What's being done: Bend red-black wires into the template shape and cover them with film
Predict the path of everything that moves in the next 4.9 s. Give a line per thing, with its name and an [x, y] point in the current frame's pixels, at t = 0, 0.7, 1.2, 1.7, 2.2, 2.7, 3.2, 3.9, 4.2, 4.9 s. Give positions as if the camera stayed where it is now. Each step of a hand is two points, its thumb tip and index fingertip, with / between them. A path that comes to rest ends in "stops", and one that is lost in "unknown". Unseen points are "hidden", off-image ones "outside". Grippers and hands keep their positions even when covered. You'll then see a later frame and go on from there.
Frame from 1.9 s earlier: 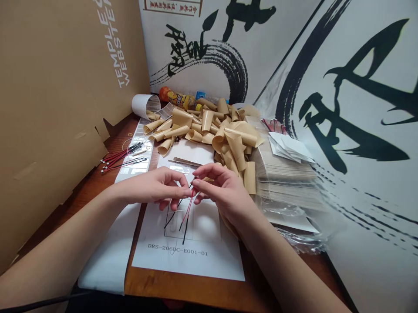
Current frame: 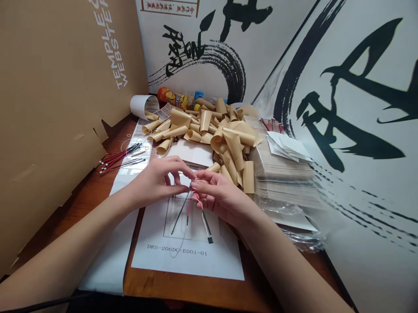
red-black wire assembly: [191, 198] [189, 196] [184, 185] stops
left hand: [189, 186]/[194, 180] [180, 172]/[183, 177] [173, 168]/[177, 171] [177, 175]/[182, 173] [176, 175]/[179, 178] [176, 174]/[178, 176] stops
right hand: [189, 185]/[190, 178] [185, 191]/[188, 180] [180, 193]/[185, 183] [179, 190]/[183, 185] [180, 192]/[181, 185] [189, 180]/[188, 181] [191, 182]/[190, 181] [192, 181]/[185, 169] [192, 188]/[180, 187] [193, 180]/[195, 183]

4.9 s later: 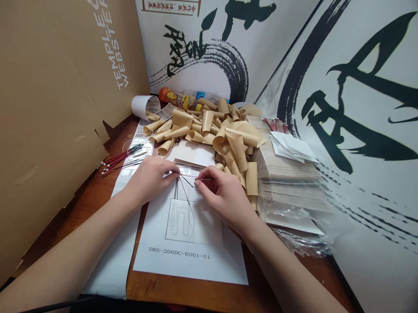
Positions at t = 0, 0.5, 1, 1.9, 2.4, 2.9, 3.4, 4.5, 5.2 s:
left hand: [176, 173]/[180, 176] [176, 173]/[180, 175] [176, 173]/[179, 175] [176, 174]/[178, 176] [176, 174]/[178, 176] [175, 174]/[178, 177] [173, 175]/[177, 178] [176, 178]/[183, 164] [167, 171]/[181, 158]
right hand: [196, 182]/[197, 185] [206, 166]/[197, 179] [212, 166]/[213, 176] [200, 175]/[199, 186] [195, 190]/[197, 201] [195, 180]/[195, 192] [180, 199]/[179, 192] [172, 204]/[169, 208] [171, 205]/[168, 209]

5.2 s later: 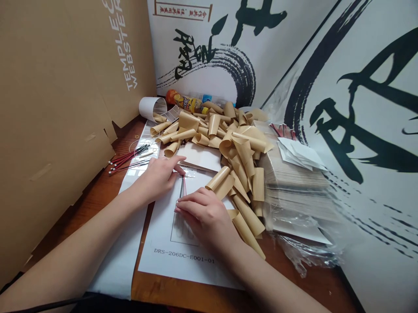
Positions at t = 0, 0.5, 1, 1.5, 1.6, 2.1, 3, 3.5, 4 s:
red-black wire assembly: [184, 190] [183, 191] [182, 191] [182, 191] [182, 191] [183, 192] [185, 197] stops
left hand: [173, 173]/[188, 160] [183, 188]/[185, 178] [183, 195]/[185, 178] [183, 195]/[185, 179] [183, 195]/[186, 179] [184, 196]/[186, 179] [186, 198]/[186, 179] [185, 197]/[186, 179] [182, 187]/[187, 178]
right hand: [178, 206]/[174, 210] [179, 209]/[177, 215] [179, 209]/[178, 216] [177, 213]/[177, 217] [178, 214]/[176, 217] [192, 218]/[177, 224] [192, 211]/[191, 213] [191, 223]/[196, 229] [192, 218]/[192, 224]

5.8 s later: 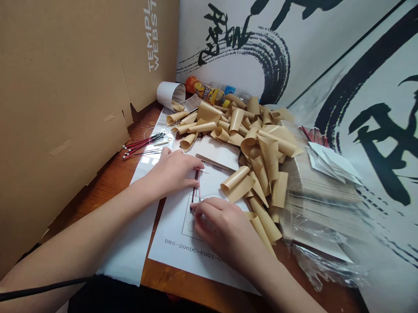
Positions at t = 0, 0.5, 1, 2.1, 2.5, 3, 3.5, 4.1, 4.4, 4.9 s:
left hand: [199, 184]/[200, 174] [199, 185]/[197, 182] [198, 191]/[196, 186] [198, 201]/[199, 183] stops

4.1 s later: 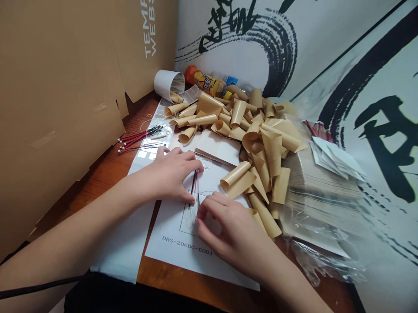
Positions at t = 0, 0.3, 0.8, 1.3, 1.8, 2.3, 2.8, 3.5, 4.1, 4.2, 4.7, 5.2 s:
red-black wire assembly: [196, 187] [196, 188] [196, 188] [196, 188] [195, 188] [196, 188] [196, 189] [196, 193] stops
left hand: [193, 198]/[198, 178] [194, 199]/[199, 178] [194, 199]/[198, 178] [192, 199]/[198, 178] [193, 200]/[198, 178] [193, 200]/[198, 178] [193, 199]/[198, 178] [192, 208]/[203, 178] [192, 214]/[206, 179] [191, 214]/[206, 179] [192, 221]/[206, 182] [195, 218]/[206, 183]
right hand: [201, 218]/[202, 227] [203, 218]/[199, 219] [201, 219]/[193, 227] [197, 224]/[188, 232] [197, 225]/[198, 241] [200, 224]/[196, 240] [203, 230]/[192, 238] [203, 221]/[202, 233] [197, 226]/[190, 235] [196, 225]/[191, 235] [202, 221]/[201, 233] [196, 216]/[197, 226]

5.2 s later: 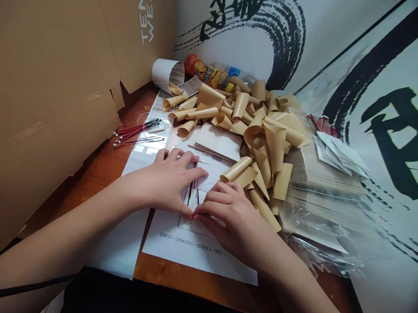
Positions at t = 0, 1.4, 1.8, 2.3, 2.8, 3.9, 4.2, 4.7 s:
red-black wire assembly: [194, 191] [194, 191] [195, 192] [195, 191] [194, 190] [200, 186] [200, 183] [203, 181]
left hand: [194, 214]/[205, 178] [192, 220]/[207, 178] [189, 220]/[207, 177] [191, 220]/[208, 171] [191, 219]/[208, 170] [193, 224]/[207, 170] [202, 211]/[207, 168] [201, 206]/[208, 167]
right hand: [194, 212]/[195, 222] [194, 209]/[195, 219] [193, 209]/[196, 218] [208, 191]/[208, 199] [196, 205]/[203, 214] [215, 200]/[210, 195] [215, 200]/[207, 203] [220, 192]/[216, 192]

